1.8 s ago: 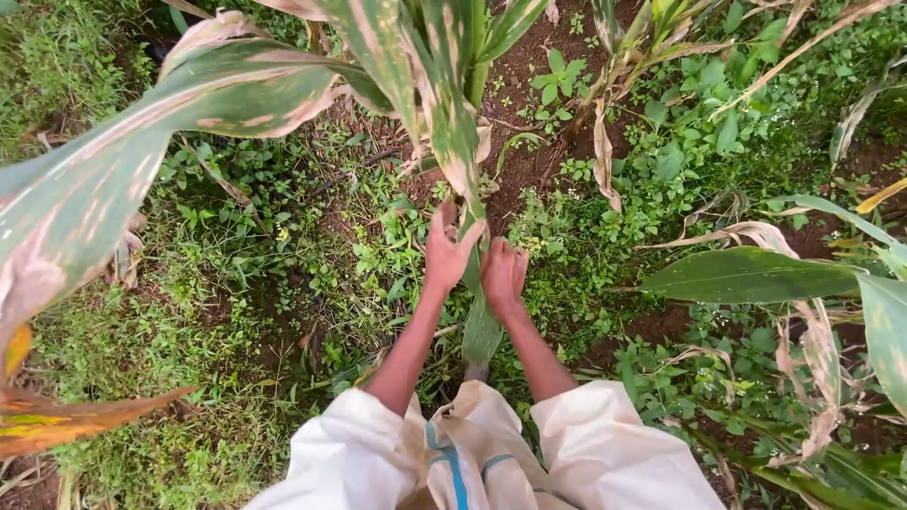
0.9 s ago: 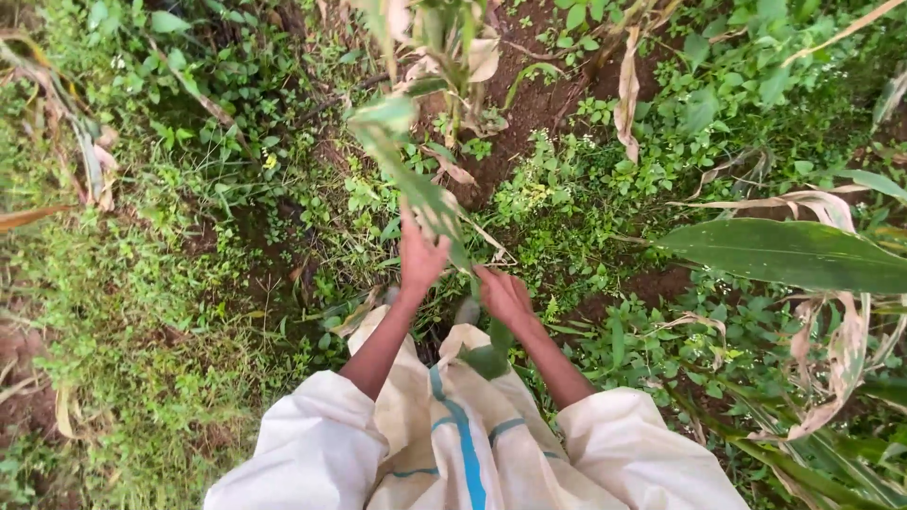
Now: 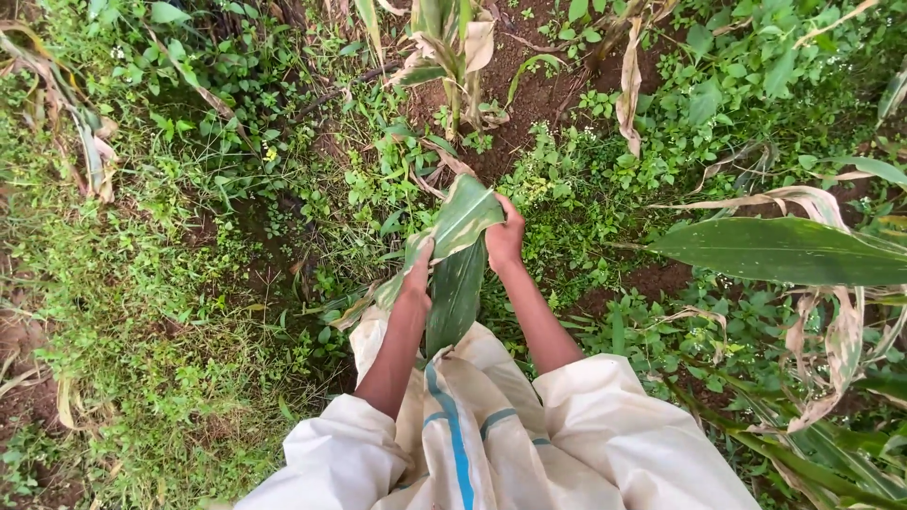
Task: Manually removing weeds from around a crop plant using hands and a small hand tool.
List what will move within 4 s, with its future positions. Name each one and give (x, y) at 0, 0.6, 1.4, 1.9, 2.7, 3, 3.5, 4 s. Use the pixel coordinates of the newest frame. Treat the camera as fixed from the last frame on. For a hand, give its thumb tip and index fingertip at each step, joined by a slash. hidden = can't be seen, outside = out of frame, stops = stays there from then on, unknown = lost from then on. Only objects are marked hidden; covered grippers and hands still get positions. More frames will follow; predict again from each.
broad green maize leaf with tan blotches: (462, 234) (430, 248) (388, 203) stops
long dry tan maize leaf: (478, 45) (478, 45) (478, 45) (501, 67) (489, 278) (480, 246) (474, 170) (478, 173)
narrow yellowish withered maize leaf: hidden hidden hidden hidden hidden hidden (448, 110) (445, 144)
left hand: (432, 230)/(424, 265) (456, 272)/(414, 234) (422, 251)/(407, 238) (477, 85)/(459, 57) (472, 36)/(460, 21) (448, 67)/(443, 54) (438, 113)/(439, 116) (432, 177)/(432, 178)
right hand: (488, 215)/(492, 193) (442, 202)/(434, 190) (481, 60)/(500, 51) (501, 77)/(497, 66) (512, 209)/(498, 216) (485, 175)/(479, 176) (462, 95)/(466, 98) (466, 90)/(464, 93)

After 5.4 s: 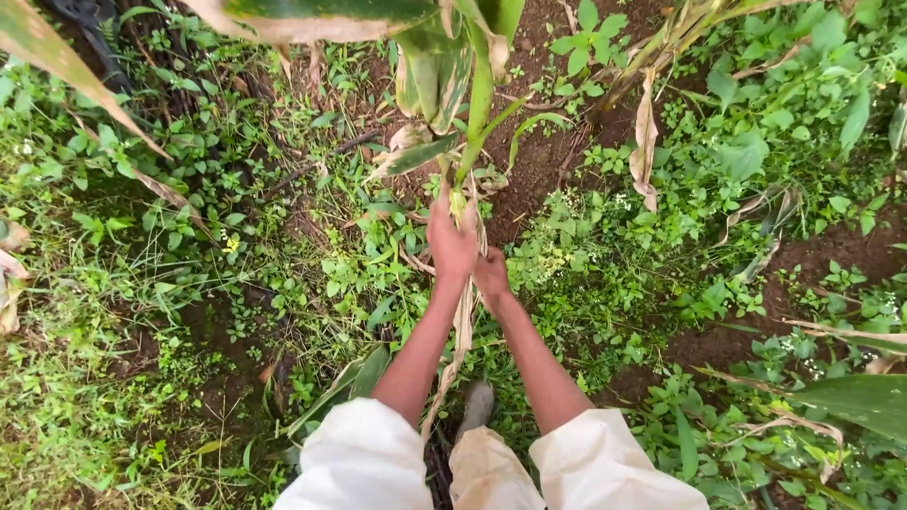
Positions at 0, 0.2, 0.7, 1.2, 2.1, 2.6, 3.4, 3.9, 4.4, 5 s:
long dry tan maize leaf: (465, 312) (470, 311) (476, 299) (469, 290) (366, 329) (348, 280) stops
narrow yellowish withered maize leaf: (461, 220) (465, 226) (474, 233) (469, 259) (308, 375) (299, 325) stops
small green maize leaf with pale edge: (421, 153) (421, 153) (421, 153) (421, 153) (421, 153) (421, 153) (438, 228) (439, 270) (425, 276) hidden
short shriveled pale maize leaf: (408, 137) (408, 137) (408, 137) (408, 137) (408, 137) (408, 137) (410, 144) (423, 220) (328, 346) (355, 365)
left hand: (473, 205)/(447, 184) (475, 197)/(451, 174) (471, 172)/(460, 164) (475, 183)/(464, 170) (353, 363)/(327, 348) (390, 303)/(389, 281) (406, 163)/(404, 158) (411, 254)/(416, 264) (332, 373)/(335, 375) (376, 400)/(364, 398)
right hand: (471, 252)/(463, 257) (471, 259)/(461, 265) (475, 264)/(472, 266) (464, 290)/(459, 304) (349, 345)/(369, 336) (430, 131)/(412, 155) (430, 272)/(425, 273) (436, 280)/(431, 280) (416, 294)/(415, 288) (425, 391)/(429, 386)

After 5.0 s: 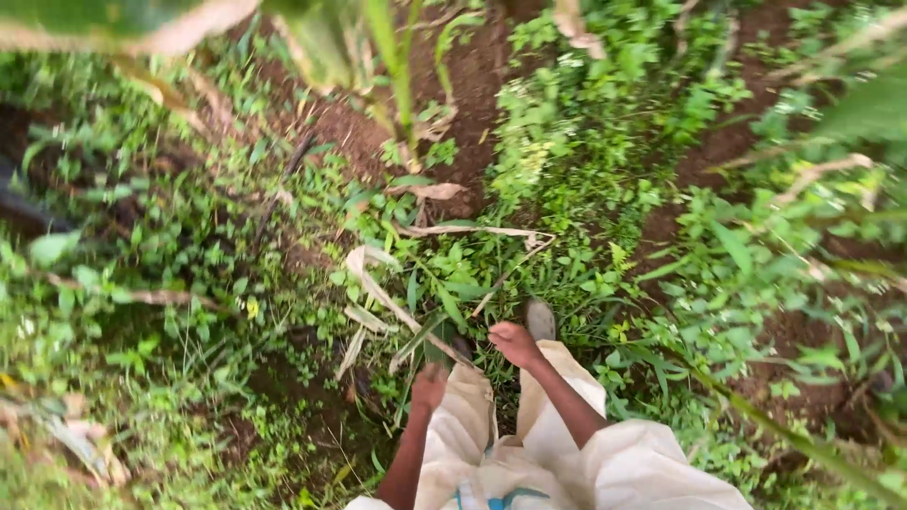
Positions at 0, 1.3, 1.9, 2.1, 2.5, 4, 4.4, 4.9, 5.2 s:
small hand hoe with wooden handle: hidden hidden outside outside outside (538, 461) (563, 421) (557, 394) (579, 373)
left hand: (452, 362)/(442, 366) (539, 431)/(540, 417) (464, 433)/(468, 426) (459, 449)/(458, 444) (506, 508)/(506, 499) (508, 443)/(514, 427) (595, 400)/(591, 398) (728, 397)/(755, 419) (685, 397)/(678, 396)
right hand: (488, 331)/(489, 325) outside outside outside outside (565, 488)/(566, 500) (587, 427)/(584, 438) (584, 394)/(577, 400) (603, 377)/(596, 379)

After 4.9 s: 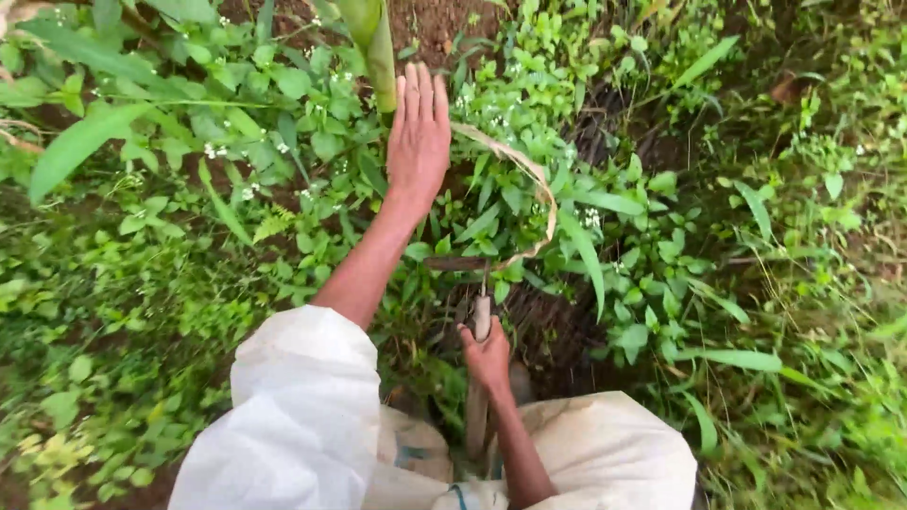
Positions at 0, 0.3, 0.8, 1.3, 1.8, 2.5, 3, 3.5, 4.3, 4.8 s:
small hand hoe with wooden handle: (482, 329) (455, 282) (453, 298) (435, 319) (490, 310) (440, 349) (446, 383) (443, 367) (423, 402) (405, 412)
thin curled dry maize leaf: (536, 173) (540, 187) (484, 190) (403, 309) (443, 313) stops
bunch of long-bladed grass weeds: (377, 279) (377, 279) (377, 279) (377, 279) (377, 279) (318, 337) (307, 381) (299, 427) (300, 422) (290, 437)
left hand: (411, 123)/(438, 76) (442, 165)/(445, 172) (411, 255)/(408, 262) (337, 367)/(331, 374) (444, 290)/(446, 287) (377, 321)/(375, 330) (382, 324)/(368, 334) (376, 357)/(367, 366) (354, 370)/(348, 381) (348, 377)/(342, 387)
right hand: (461, 325)/(474, 331) (443, 271)/(448, 279) (450, 282)/(453, 285) (441, 309)/(450, 305) (503, 292)/(518, 289) (444, 327)/(457, 320) (447, 368)/(446, 368) (450, 364)/(456, 357) (424, 393)/(428, 388) (396, 401)/(397, 402)

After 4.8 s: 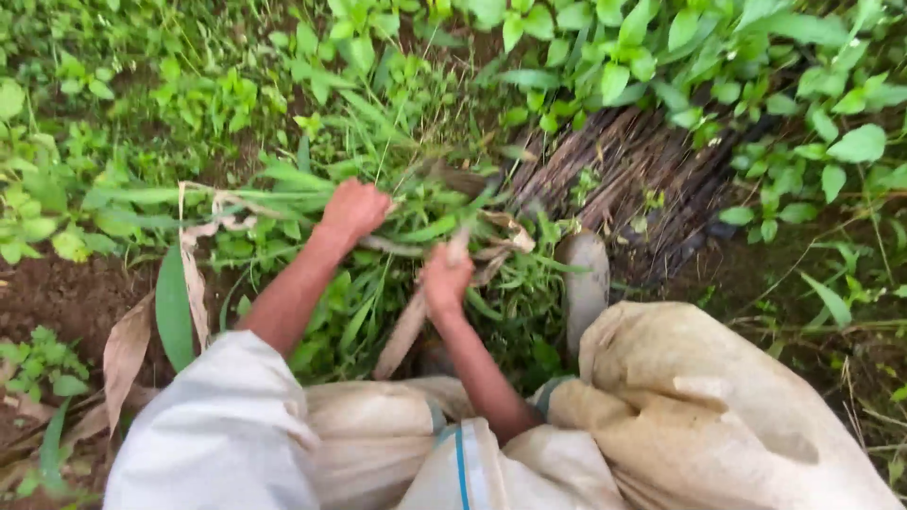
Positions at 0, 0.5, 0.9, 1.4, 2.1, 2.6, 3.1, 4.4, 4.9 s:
small hand hoe with wooden handle: (439, 279) (429, 295) (491, 260) (501, 225) (461, 278) (449, 309) (504, 271) (447, 174) (452, 152)
bunch of long-bladed grass weeds: (291, 195) (236, 202) (289, 193) (340, 181) (337, 206) (335, 231) (309, 251) (291, 230) (318, 290)
left hand: (376, 202)/(367, 216) (319, 214)/(311, 221) (383, 177)/(380, 175) (439, 197)/(411, 192) (435, 211)/(417, 220) (433, 218)/(425, 236) (403, 256)/(397, 270) (370, 219)/(371, 231) (391, 241)/(395, 255)
right hand: (437, 247)/(436, 251) (424, 269)/(423, 275) (500, 219)/(502, 224) (508, 188)/(508, 183) (455, 243)/(453, 248) (443, 286)/(448, 288) (533, 228)/(533, 235) (434, 133)/(431, 161) (424, 110)/(429, 120)

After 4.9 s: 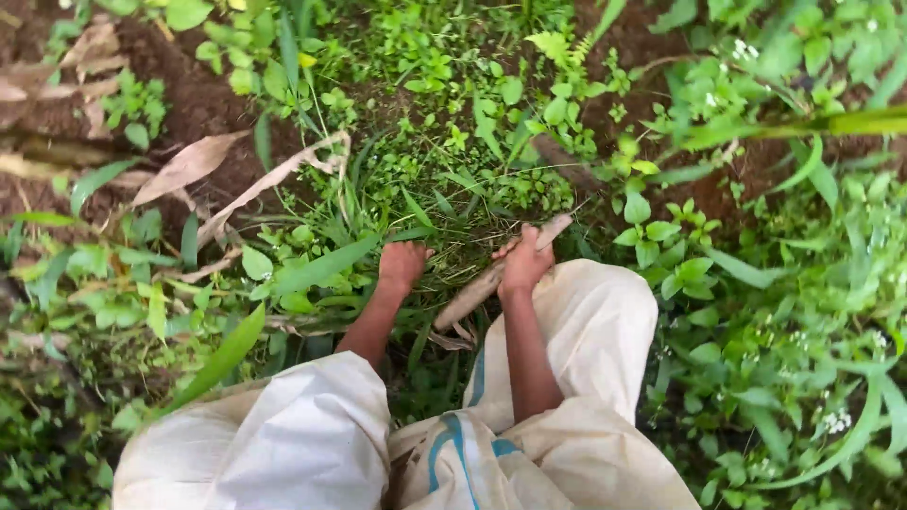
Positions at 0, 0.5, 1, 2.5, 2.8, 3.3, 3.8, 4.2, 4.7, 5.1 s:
small hand hoe with wooden handle: (510, 266) (483, 273) (584, 238) (597, 209) (638, 161) (620, 152) (649, 177) (636, 169) (634, 136) (670, 122)
bunch of long-bladed grass weeds: (347, 255) (355, 332) (414, 330) hidden hidden hidden hidden hidden hidden hidden
tall leafy weed with white flowers: (751, 71) (751, 71) (751, 71) outside outside outside outside outside outside outside
left hand: (419, 258)/(411, 266) (430, 309)/(419, 278) (409, 145)/(400, 150) (651, 54)/(662, 49) (667, 72)/(652, 71) (630, 85)/(624, 85) (695, 112)/(696, 88) (692, 28)/(723, 1) (628, 55)/(636, 46) (624, 52)/(625, 54)
right hand: (522, 226)/(518, 233) (487, 228)/(485, 233) (620, 195)/(611, 206) (636, 190)/(622, 196) (669, 133)/(660, 140) (638, 126)/(637, 126) (678, 157)/(667, 161) (664, 149)/(653, 153) (671, 116)/(667, 117) (693, 100)/(688, 101)

